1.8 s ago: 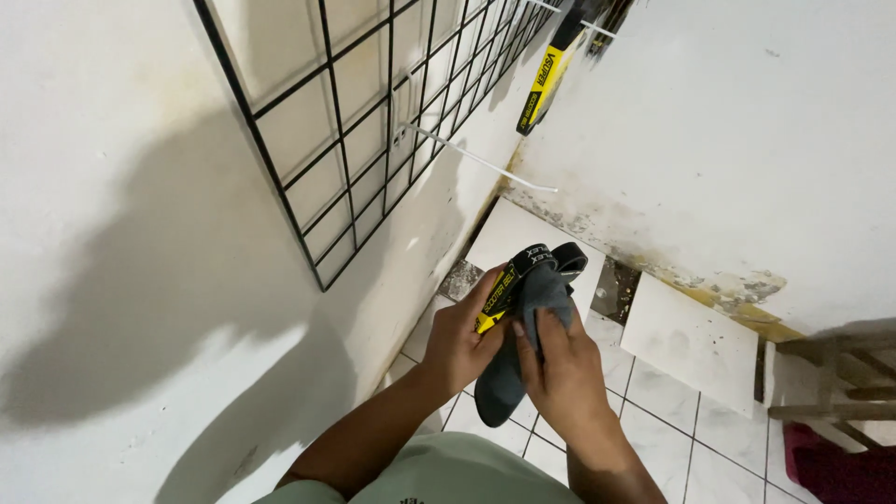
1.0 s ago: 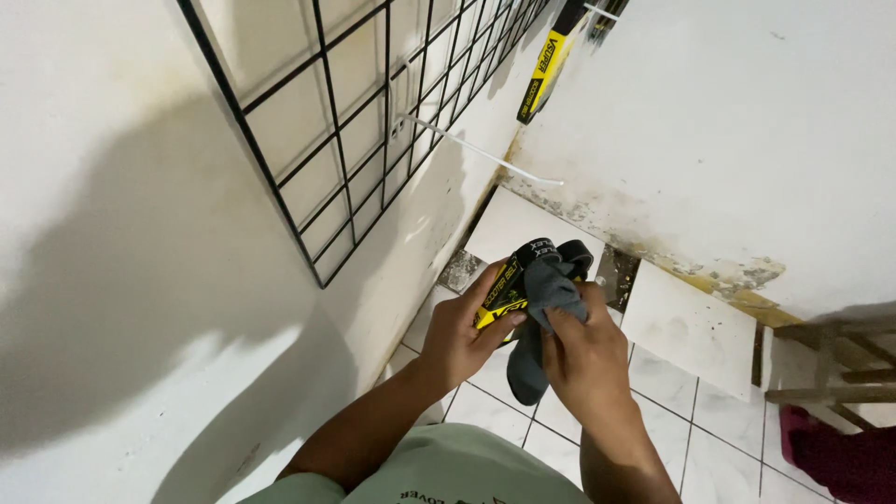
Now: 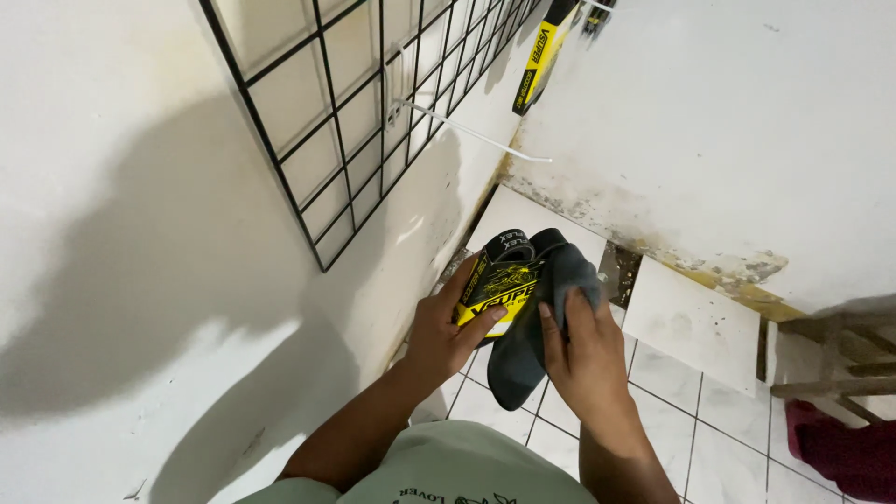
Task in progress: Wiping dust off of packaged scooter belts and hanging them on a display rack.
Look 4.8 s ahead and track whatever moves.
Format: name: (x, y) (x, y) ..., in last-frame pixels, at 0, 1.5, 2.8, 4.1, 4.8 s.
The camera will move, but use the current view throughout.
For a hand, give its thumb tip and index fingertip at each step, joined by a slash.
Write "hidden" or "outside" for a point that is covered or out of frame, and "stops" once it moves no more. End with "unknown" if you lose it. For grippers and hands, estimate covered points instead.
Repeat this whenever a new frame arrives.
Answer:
yellow and black packaged scooter belt: (500, 290) (493, 306) (514, 299) (504, 316) (516, 295)
gray cloth with yellow underside: (538, 316) (547, 328) (554, 303) (528, 313) (554, 292)
left hand: (495, 317)/(480, 261) (484, 331)/(475, 267) (516, 357)/(509, 279) (510, 368)/(508, 289) (520, 353)/(514, 274)
right hand: (546, 312)/(556, 293) (557, 329)/(558, 325) (552, 300)/(555, 278) (533, 342)/(516, 320) (550, 294)/(538, 295)

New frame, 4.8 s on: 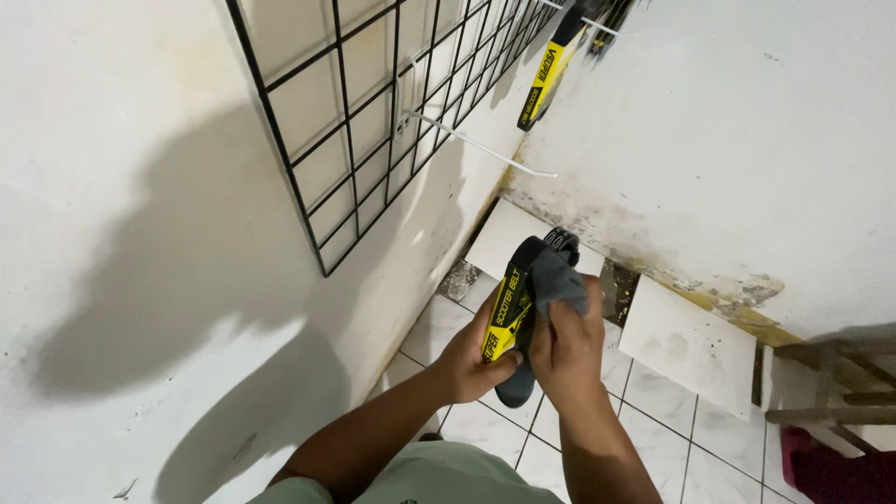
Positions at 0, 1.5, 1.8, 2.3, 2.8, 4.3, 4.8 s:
yellow and black packaged scooter belt: (511, 304) (520, 291) (520, 291) (509, 255) (520, 280) (507, 266) (515, 288)
gray cloth with yellow underside: (546, 300) (567, 276) (563, 282) (522, 343) (584, 310) (532, 348) (560, 278)
left hand: (515, 362)/(509, 283) (518, 341)/(520, 268) (519, 337)/(519, 264) (504, 314)/(497, 252) (463, 285)/(507, 260) (448, 271)/(481, 266) (468, 295)/(502, 290)
right hand: (542, 302)/(531, 303) (558, 275)/(549, 266) (560, 282)/(554, 257) (536, 327)/(536, 303) (607, 287)/(593, 292) (549, 364)/(526, 346) (570, 281)/(551, 278)

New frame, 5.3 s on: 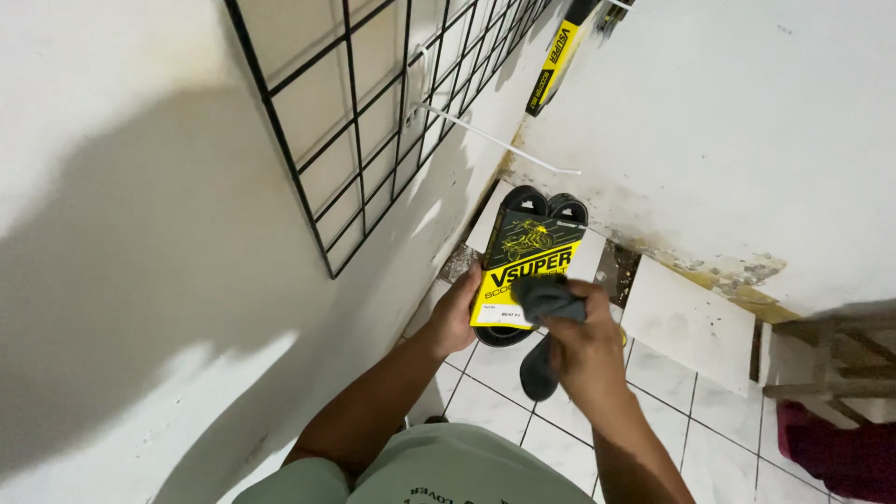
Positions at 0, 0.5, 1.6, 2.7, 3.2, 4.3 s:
yellow and black packaged scooter belt: (528, 266) (526, 265) (535, 268) (521, 241) (536, 240) (520, 239)
gray cloth with yellow underside: (546, 314) (540, 322) (565, 279) (500, 313) (523, 287) (509, 315)
left hand: (477, 265)/(515, 263) (475, 266)/(512, 251) (502, 270)/(530, 267) (471, 238)/(504, 235) (484, 248)/(516, 241) (474, 244)/(508, 236)
right hand: (554, 316)/(535, 317) (552, 343)/(528, 317) (575, 294)/(568, 260) (506, 325)/(495, 313) (526, 293)/(513, 279) (516, 332)/(506, 314)

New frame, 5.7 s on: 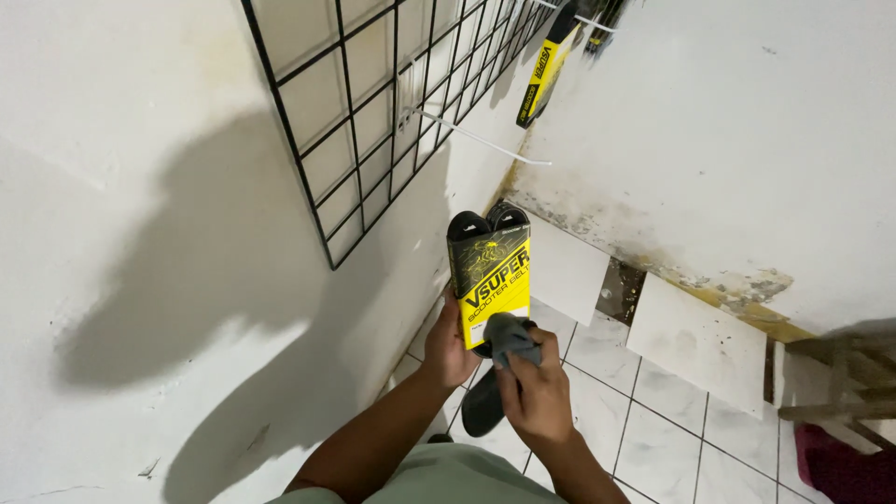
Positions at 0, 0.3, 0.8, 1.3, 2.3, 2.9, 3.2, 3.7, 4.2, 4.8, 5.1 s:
yellow and black packaged scooter belt: (493, 280) (511, 308) (505, 299) (498, 296) (498, 282) (503, 292) (499, 294) (497, 308) (489, 290) (500, 339) (500, 299)
gray cloth with yellow underside: (501, 361) (558, 313) (540, 348) (501, 392) (512, 357) (511, 347) (513, 334) (527, 319) (501, 346) (541, 343) (510, 390)
left hand: (453, 303)/(473, 275) (470, 316)/(505, 304) (457, 304)/(488, 296) (450, 298)/(478, 282) (510, 317)/(473, 252) (495, 311)/(500, 259) (479, 310)/(518, 287) (489, 333)/(511, 296) (452, 298)/(500, 260) (469, 343)/(516, 335) (457, 298)/(518, 269)
right hand: (501, 368)/(504, 358) (546, 322)/(549, 305) (535, 340)/(535, 323) (521, 359)/(527, 332) (509, 363)/(510, 347) (503, 352)/(499, 333) (497, 358)/(491, 331) (523, 337)/(515, 291) (501, 364)/(499, 337) (532, 348)/(528, 333) (533, 364)/(530, 350)

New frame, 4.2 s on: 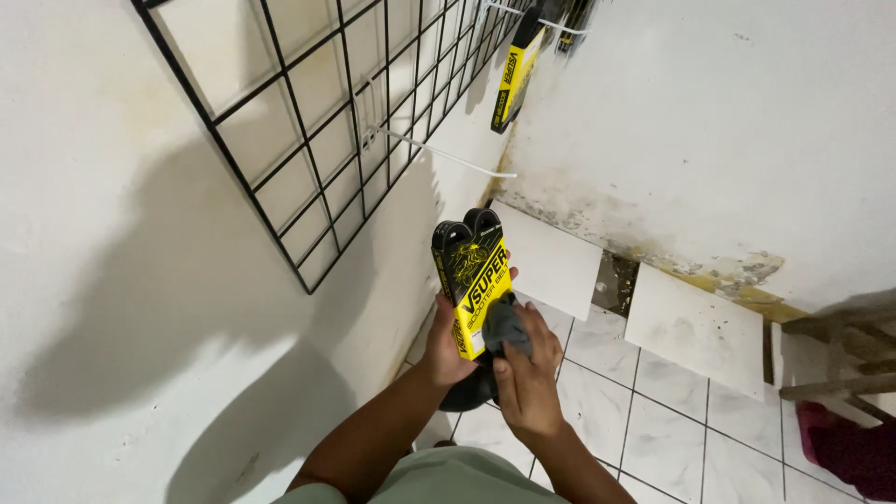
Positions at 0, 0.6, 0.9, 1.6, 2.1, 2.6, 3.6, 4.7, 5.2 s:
yellow and black packaged scooter belt: (477, 287) (497, 337) (490, 296) (524, 349) (531, 291) (531, 298) (539, 294) (532, 153) (473, 47)
gray cloth with yellow underside: (496, 343) (534, 337) (509, 387) (580, 425) (511, 390) (580, 321) (532, 356) (519, 255) (482, 191)
left hand: (440, 297)/(488, 257) (467, 343)/(513, 332) (446, 298)/(506, 265) (520, 378)/(553, 343) (515, 355)/(479, 280) (507, 344)/(493, 270) (515, 336)/(502, 271) (499, 217)/(489, 143) (443, 128)/(411, 33)
right hand: (497, 361)/(493, 335) (525, 343)/(521, 328) (530, 360)/(526, 346) (600, 359)/(566, 311) (557, 346)/(555, 324) (619, 323)/(576, 310) (553, 341)/(561, 321) (554, 219)/(554, 183) (520, 132)/(522, 79)

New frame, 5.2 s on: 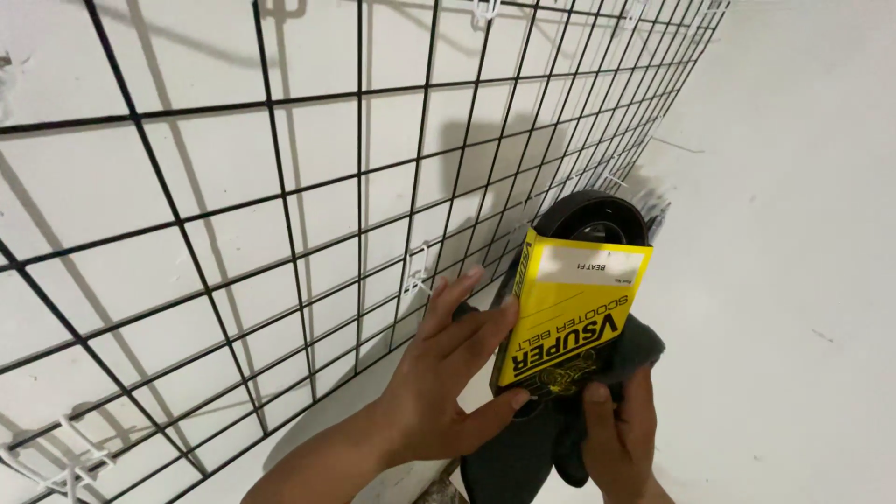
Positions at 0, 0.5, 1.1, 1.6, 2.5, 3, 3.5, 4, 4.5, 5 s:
yellow and black packaged scooter belt: (571, 308) (512, 245) (451, 153) (410, 22) outside outside outside outside outside outside
gray cloth with yellow underside: (539, 434) (504, 365) (457, 288) (416, 198) outside outside outside outside outside outside
left hand: (518, 390)/(515, 305) (481, 322)/(466, 240) (431, 239)/(404, 153) (376, 135)/(339, 10) outside outside outside outside outside outside
right hand: (598, 389)/(612, 337) (546, 319)/(544, 281) (486, 221)/(480, 180) (447, 118)/(446, 58) outside outside outside outside outside outside

